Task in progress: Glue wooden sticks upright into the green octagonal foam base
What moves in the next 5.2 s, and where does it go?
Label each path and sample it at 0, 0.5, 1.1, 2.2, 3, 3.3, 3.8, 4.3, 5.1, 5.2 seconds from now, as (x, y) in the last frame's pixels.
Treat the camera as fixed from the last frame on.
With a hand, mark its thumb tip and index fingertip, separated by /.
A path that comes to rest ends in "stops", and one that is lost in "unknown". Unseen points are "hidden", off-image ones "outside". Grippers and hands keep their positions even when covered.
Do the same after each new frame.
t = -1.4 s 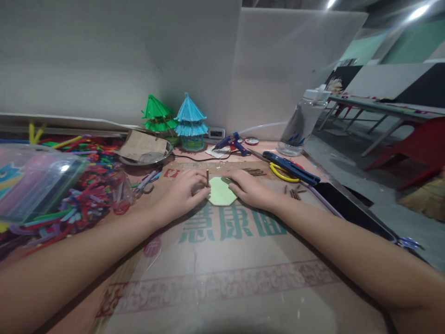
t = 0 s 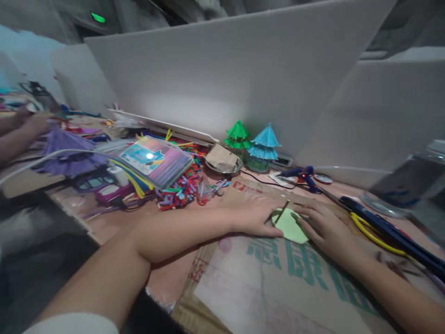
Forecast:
green octagonal foam base: (291, 225) (291, 226) (304, 232) (294, 227) (294, 226) (294, 226) (294, 226) (302, 228) (294, 225) (294, 226)
brown wooden stick: (281, 214) (284, 216) (295, 227) (294, 226) (291, 225) (291, 225) (290, 226) (296, 225) (290, 223) (289, 223)
left hand: (284, 237)/(287, 211) (283, 238)/(286, 209) (286, 240)/(287, 227) (282, 237)/(280, 219) (276, 230)/(278, 220) stops
right hand: (296, 220)/(290, 212) (297, 227)/(290, 210) (298, 239)/(290, 221) (304, 245)/(292, 209) (291, 229)/(288, 230) (289, 230)/(289, 232) (288, 231)/(289, 233) (304, 234)/(296, 212) (287, 229)/(286, 232) (287, 230)/(287, 234)

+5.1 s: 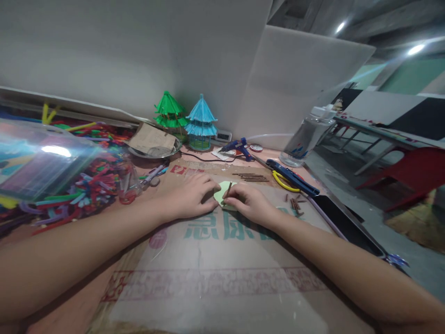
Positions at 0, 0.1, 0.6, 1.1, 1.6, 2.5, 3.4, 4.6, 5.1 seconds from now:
brown wooden stick: (227, 193) (227, 193) (227, 195) (224, 191) (223, 190) (215, 183) stops
brown wooden stick: hidden hidden hidden hidden hidden hidden (250, 175) (232, 194) (234, 202)
left hand: (216, 201)/(219, 194) (216, 202)/(219, 194) (216, 196)/(235, 183) (218, 197)/(232, 180) (217, 197)/(228, 173) (214, 196)/(214, 194) (201, 174)/(208, 171) (228, 212)/(220, 221) (228, 217)/(219, 224)
right hand: (224, 199)/(224, 202) (224, 200)/(225, 203) (238, 183)/(233, 178) (235, 185)/(230, 183) (235, 186)/(229, 183) (257, 169)/(254, 169) (260, 176)/(256, 176) (237, 193)/(234, 190) (300, 204)/(287, 201)

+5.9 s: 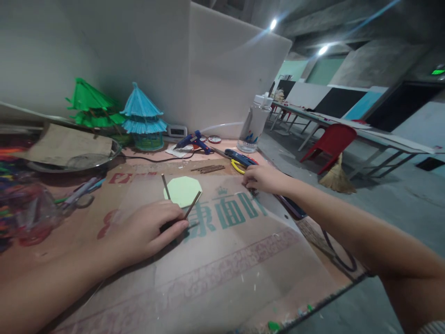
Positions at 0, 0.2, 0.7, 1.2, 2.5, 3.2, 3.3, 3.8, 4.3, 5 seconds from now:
brown wooden stick: (193, 205) (192, 204) (193, 204) (193, 206) (185, 197) (189, 197) (190, 195) (189, 193) (187, 201) (189, 204)
left hand: (186, 221)/(177, 230) (186, 221)/(178, 230) (186, 221)/(178, 230) (186, 222)/(178, 230) (184, 211)/(181, 223) (181, 211)/(184, 222) (182, 210)/(187, 216) (183, 207)/(185, 216) (185, 214)/(182, 215) (185, 216)/(184, 216)
right hand: (246, 185)/(245, 187) (249, 183)/(248, 187) (256, 199)/(255, 200) (247, 179)/(249, 180) (179, 200)/(179, 205) (183, 184)/(191, 198) (185, 182)/(190, 196) (181, 197)/(183, 200) (211, 152)/(212, 142) (192, 148)/(193, 145)

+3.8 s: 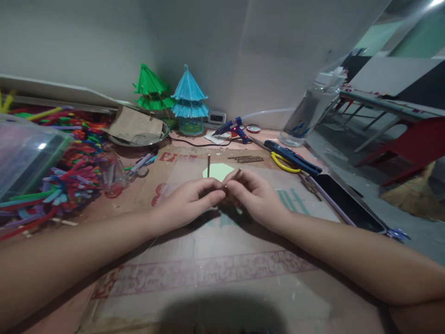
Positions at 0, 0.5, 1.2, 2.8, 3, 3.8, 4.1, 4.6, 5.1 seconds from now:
brown wooden stick: (232, 180) (227, 188) (228, 191) (220, 176) (221, 175) (221, 176) (221, 175) (220, 176) (223, 180)
blue hot glue gun: (231, 126) (231, 126) (235, 121) hidden (270, 145) (270, 146) (270, 145) (271, 144) (249, 116)
left hand: (225, 194)/(224, 202) (225, 201)/(221, 200) (224, 202)/(222, 202) (217, 184)/(222, 188) (217, 184)/(221, 187) (218, 185)/(222, 188) (218, 185)/(221, 188) (217, 185)/(221, 187) (222, 190)/(223, 192)
right hand: (225, 183)/(225, 187) (253, 142)/(255, 130) (231, 135)/(232, 133) unknown

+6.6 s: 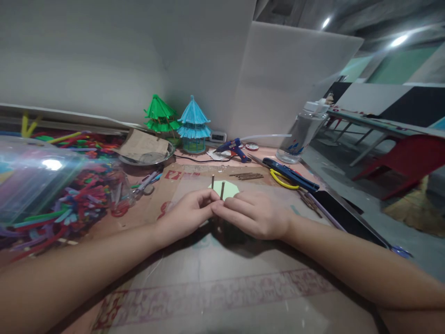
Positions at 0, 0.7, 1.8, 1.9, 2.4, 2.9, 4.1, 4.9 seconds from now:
green octagonal foam base: (224, 191) (224, 191) (226, 200) stops
brown wooden stick: (222, 192) (230, 193) (233, 189) (233, 193) (232, 195) (231, 197) stops
left hand: (231, 204)/(217, 210) (222, 200)/(211, 213) (217, 206)/(213, 207) stops
right hand: (228, 216)/(212, 214) (230, 206)/(218, 199) (227, 190)/(229, 198) (226, 193)/(229, 201) (226, 195)/(228, 204) (225, 197)/(228, 205) (222, 201)/(227, 208) (222, 201)/(226, 208)

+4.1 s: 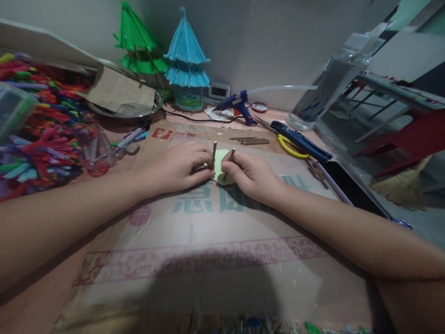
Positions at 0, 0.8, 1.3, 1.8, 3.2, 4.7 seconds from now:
left hand: (214, 173)/(211, 173) (214, 172)/(212, 172) (209, 171)/(214, 171) (205, 170)/(212, 171) (207, 170)/(214, 171) (213, 173)/(215, 170)
right hand: (221, 164)/(226, 174) (221, 165)/(225, 174) (220, 165)/(226, 175) (220, 166)/(227, 175) (242, 166)/(225, 154) (224, 164)/(231, 170)

